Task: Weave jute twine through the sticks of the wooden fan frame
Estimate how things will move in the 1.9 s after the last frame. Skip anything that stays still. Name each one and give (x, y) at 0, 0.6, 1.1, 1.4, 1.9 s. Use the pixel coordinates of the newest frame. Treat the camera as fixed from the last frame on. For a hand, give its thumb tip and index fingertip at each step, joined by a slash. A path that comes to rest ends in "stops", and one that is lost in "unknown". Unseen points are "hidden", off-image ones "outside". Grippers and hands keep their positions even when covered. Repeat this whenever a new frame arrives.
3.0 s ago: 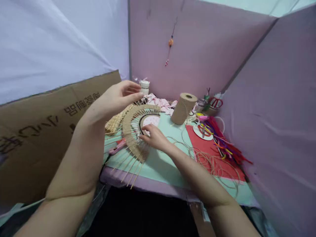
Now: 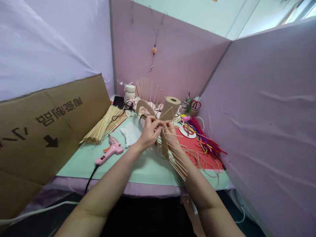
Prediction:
loose jute twine strand: (198, 159) (180, 154) (182, 155) (184, 156) (193, 158)
right hand: (163, 123)/(164, 125) (167, 126)/(169, 127) (164, 125)/(168, 127) (162, 124)/(164, 125) (185, 129)/(186, 132)

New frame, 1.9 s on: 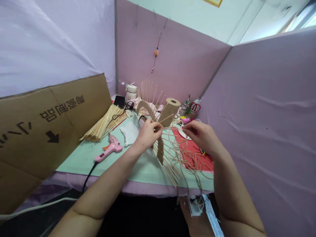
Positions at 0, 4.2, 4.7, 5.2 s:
woven wooden fan frame: (158, 137) (154, 129) stops
loose jute twine strand: (190, 158) (195, 162) (174, 155) (193, 162)
left hand: (161, 129)/(163, 129) (158, 139)/(156, 136) (159, 139)/(154, 132) (157, 134)/(153, 130)
right hand: (184, 130)/(185, 133) (161, 129)/(158, 124) (158, 126)/(159, 127) (159, 126)/(159, 126)

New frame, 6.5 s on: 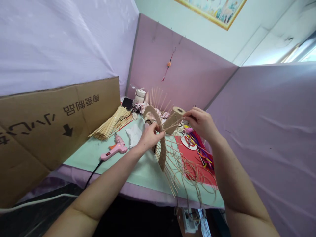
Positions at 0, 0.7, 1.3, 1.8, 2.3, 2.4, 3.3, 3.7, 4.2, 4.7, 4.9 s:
loose jute twine strand: (189, 168) (188, 166) (202, 173) (180, 164) (186, 166) (188, 167) (192, 170) (181, 165) (179, 167) (178, 169) (182, 168)
left hand: (163, 132)/(159, 133) (164, 133)/(160, 133) (161, 128)/(157, 134) (163, 127)/(157, 132) (164, 128)/(159, 126) (165, 129)/(160, 123) (166, 129)/(163, 123) (166, 128)/(162, 122) (164, 127)/(162, 120) stops
right hand: (183, 116)/(183, 119) (181, 108)/(182, 111) (161, 123)/(161, 126) (168, 116)/(168, 120) (178, 108)/(181, 113) (178, 107)/(182, 112) (176, 99)/(177, 102) (161, 116)/(161, 118) unknown

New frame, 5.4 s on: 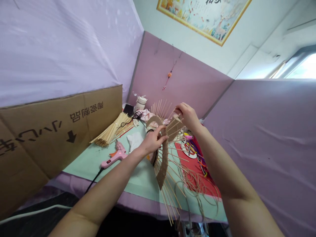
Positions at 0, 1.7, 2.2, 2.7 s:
loose jute twine strand: (195, 180) hidden hidden (184, 178)
left hand: (167, 137)/(166, 129) (159, 132)/(155, 124) (159, 125)/(159, 119) (160, 121)/(161, 121)

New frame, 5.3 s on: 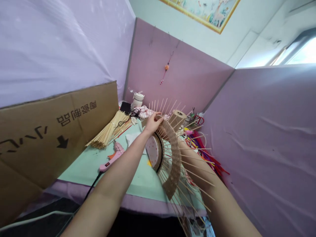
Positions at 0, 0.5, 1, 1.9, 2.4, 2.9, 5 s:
woven wooden fan frame: (169, 142) (181, 155) (179, 161) (180, 160) stops
loose jute twine strand: hidden hidden (203, 218) (208, 190) (203, 179) (206, 180) (199, 184)
left hand: (163, 119)/(161, 114) (175, 128)/(173, 126) (171, 130)/(170, 131) (170, 134)/(173, 131) (169, 135)/(170, 133) (169, 135)/(171, 134) (163, 137)/(167, 131)

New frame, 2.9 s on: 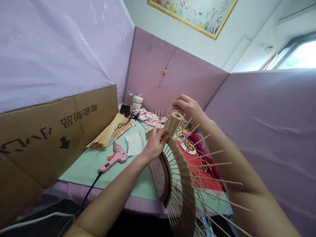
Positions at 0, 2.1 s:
loose jute twine strand: (201, 178) (197, 184)
left hand: (167, 136)/(169, 135) (161, 138)/(165, 132)
right hand: (174, 106)/(172, 109) (164, 115)/(167, 119)

